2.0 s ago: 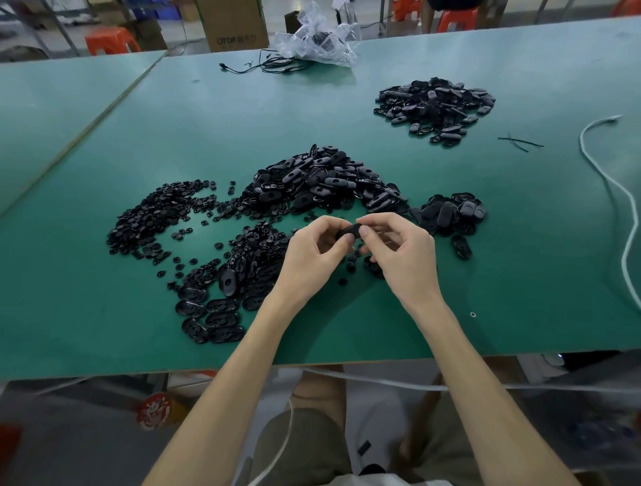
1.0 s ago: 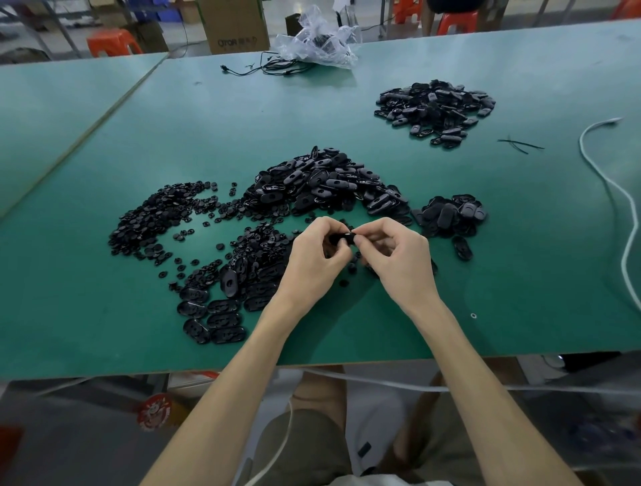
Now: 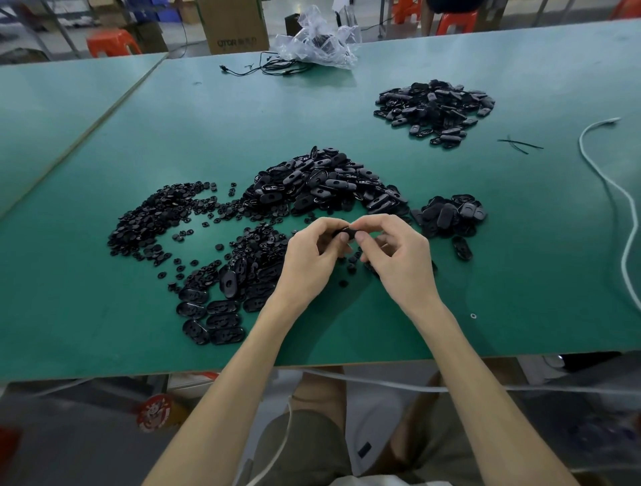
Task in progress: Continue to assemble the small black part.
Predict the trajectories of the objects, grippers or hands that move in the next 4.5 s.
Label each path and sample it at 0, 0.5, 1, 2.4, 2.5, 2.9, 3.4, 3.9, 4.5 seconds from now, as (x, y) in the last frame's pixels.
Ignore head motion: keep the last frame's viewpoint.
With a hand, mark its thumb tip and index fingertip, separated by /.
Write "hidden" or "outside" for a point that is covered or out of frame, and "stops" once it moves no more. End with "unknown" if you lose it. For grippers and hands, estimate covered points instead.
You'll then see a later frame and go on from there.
black oval plastic part: (347, 233) (344, 229) (439, 216) hidden hidden hidden hidden hidden hidden
black oval plastic part: hidden hidden hidden (374, 231) (374, 230) (367, 227) (364, 230) (414, 218) hidden
left hand: (342, 236)/(348, 229) (345, 235)/(347, 228) (330, 235)/(344, 227) (355, 249)/(351, 245) (354, 248)/(347, 247) (341, 232)/(337, 238) (338, 231)/(337, 230) (340, 235)/(342, 235) (341, 237)/(344, 237)
right hand: (360, 235)/(353, 228) (362, 232)/(351, 229) (425, 226)/(460, 201) (378, 229)/(374, 221) (379, 230)/(376, 219) (369, 236)/(370, 214) (365, 238)/(368, 214) (407, 225)/(410, 204) (379, 234)/(384, 227)

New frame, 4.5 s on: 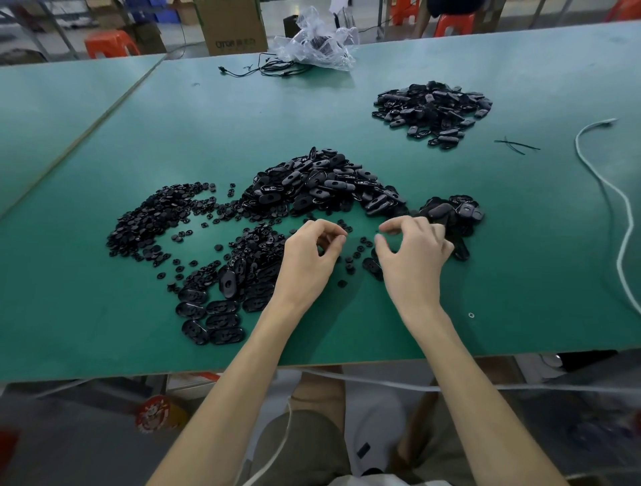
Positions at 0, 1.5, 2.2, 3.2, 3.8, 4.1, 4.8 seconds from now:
black oval plastic part: hidden (390, 234) (380, 228) (364, 230) (362, 233) (358, 231) (354, 232)
right hand: (378, 235)/(382, 228) (394, 209)/(382, 229) (384, 225)/(381, 215) (371, 231)/(365, 220) (365, 236)/(363, 214) (361, 237)/(356, 218) (359, 242)/(355, 226)

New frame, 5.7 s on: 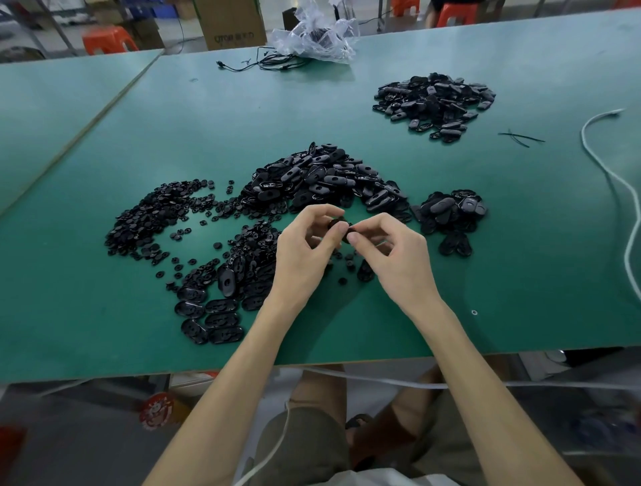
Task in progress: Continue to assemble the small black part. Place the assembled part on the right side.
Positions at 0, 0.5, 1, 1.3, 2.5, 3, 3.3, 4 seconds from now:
black oval plastic part: (342, 227) (348, 231) (353, 229) (352, 231) (343, 235) (347, 232) (343, 233) (441, 206)
left hand: (344, 227)/(340, 218) (344, 231)/(350, 223) (350, 236)/(356, 222) (348, 237)/(356, 224) (341, 242)/(349, 229) (346, 237)/(351, 221) (348, 236)/(351, 223) (376, 266)/(361, 252)
right hand: (351, 236)/(353, 234) (344, 246)/(353, 246) (360, 231)/(361, 227) (360, 231)/(363, 229) (355, 239)/(356, 233) (362, 233)/(355, 227) (366, 236)/(349, 234) (425, 229)/(457, 199)

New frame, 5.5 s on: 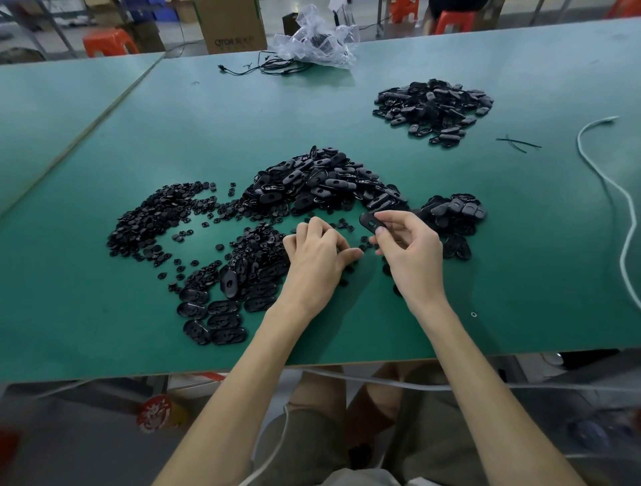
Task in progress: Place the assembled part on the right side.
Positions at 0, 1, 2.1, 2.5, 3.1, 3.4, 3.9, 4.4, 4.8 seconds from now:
black oval plastic part: (373, 222) (358, 232) (350, 234) (348, 233) (350, 230) (350, 234) (352, 235) (345, 238) (343, 240)
left hand: (358, 246)/(343, 250) (336, 236)/(339, 233) (346, 239)/(335, 230) (346, 238)/(342, 225) (346, 240)/(349, 224) (350, 242)/(354, 223) (349, 242)/(353, 228) (345, 243)/(353, 230) (344, 244)/(352, 231)
right hand: (382, 231)/(378, 219) (369, 238)/(366, 225) (357, 247)/(356, 236) (355, 246)/(358, 236) (357, 236)/(356, 230) (360, 236)/(361, 230) (364, 238)/(362, 232) (359, 240)/(357, 235) (357, 240)/(355, 237)

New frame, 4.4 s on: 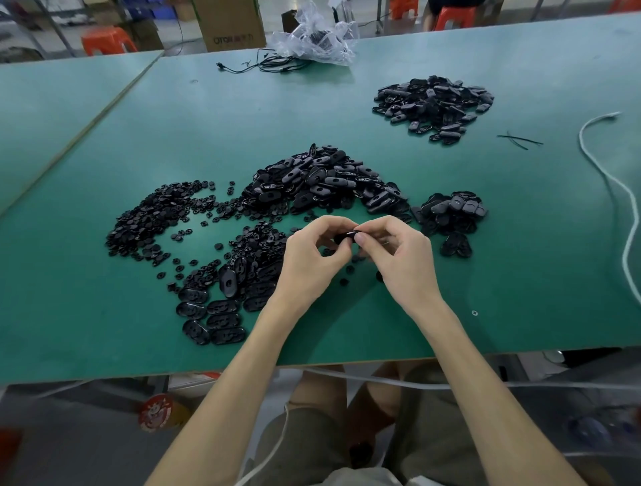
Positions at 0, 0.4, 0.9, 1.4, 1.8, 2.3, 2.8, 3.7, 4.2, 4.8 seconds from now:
black oval plastic part: (346, 236) (343, 238) (344, 237) (439, 215) (442, 209) hidden hidden hidden hidden hidden
black oval plastic part: hidden hidden hidden (398, 255) (398, 255) (398, 255) (398, 255) (387, 241) (390, 232) (364, 234)
left hand: (345, 242)/(354, 229) (344, 243)/(352, 230) (348, 241)/(350, 229) (354, 246)/(357, 230) (362, 254)/(355, 251) (342, 231)/(344, 239) (348, 235)/(346, 239) (351, 239)/(351, 236) (355, 245)/(359, 235) (357, 243)/(355, 239)
right hand: (359, 238)/(358, 234) (357, 238)/(355, 235) (366, 241)/(351, 240) (427, 224)/(451, 197) (425, 229)/(444, 202) (420, 231)/(464, 194) (409, 228)/(427, 189) (387, 235)/(381, 228) (401, 218)/(391, 212) (368, 232)/(366, 217)

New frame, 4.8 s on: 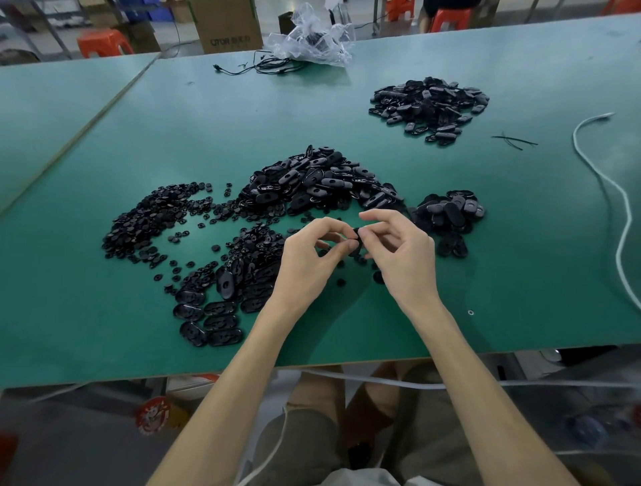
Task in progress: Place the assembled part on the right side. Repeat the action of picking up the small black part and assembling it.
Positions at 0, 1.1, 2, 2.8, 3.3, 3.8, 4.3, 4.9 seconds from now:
black oval plastic part: (360, 234) (360, 229) (350, 233) (348, 231) (344, 232) (344, 234) (347, 237) (354, 239)
left hand: (353, 244)/(351, 239) (342, 236)/(348, 232) (343, 241)/(336, 228) (339, 230)/(339, 221) (339, 224)/(339, 231) (336, 227)/(345, 230) (342, 237)/(348, 229) (349, 245)/(356, 234)
right hand: (364, 232)/(362, 217) (366, 230)/(365, 217) (357, 239)/(354, 232) (356, 241)/(361, 232) (349, 240)/(359, 242) (355, 227)/(358, 235) (355, 236)/(356, 234) (363, 228)/(362, 228)

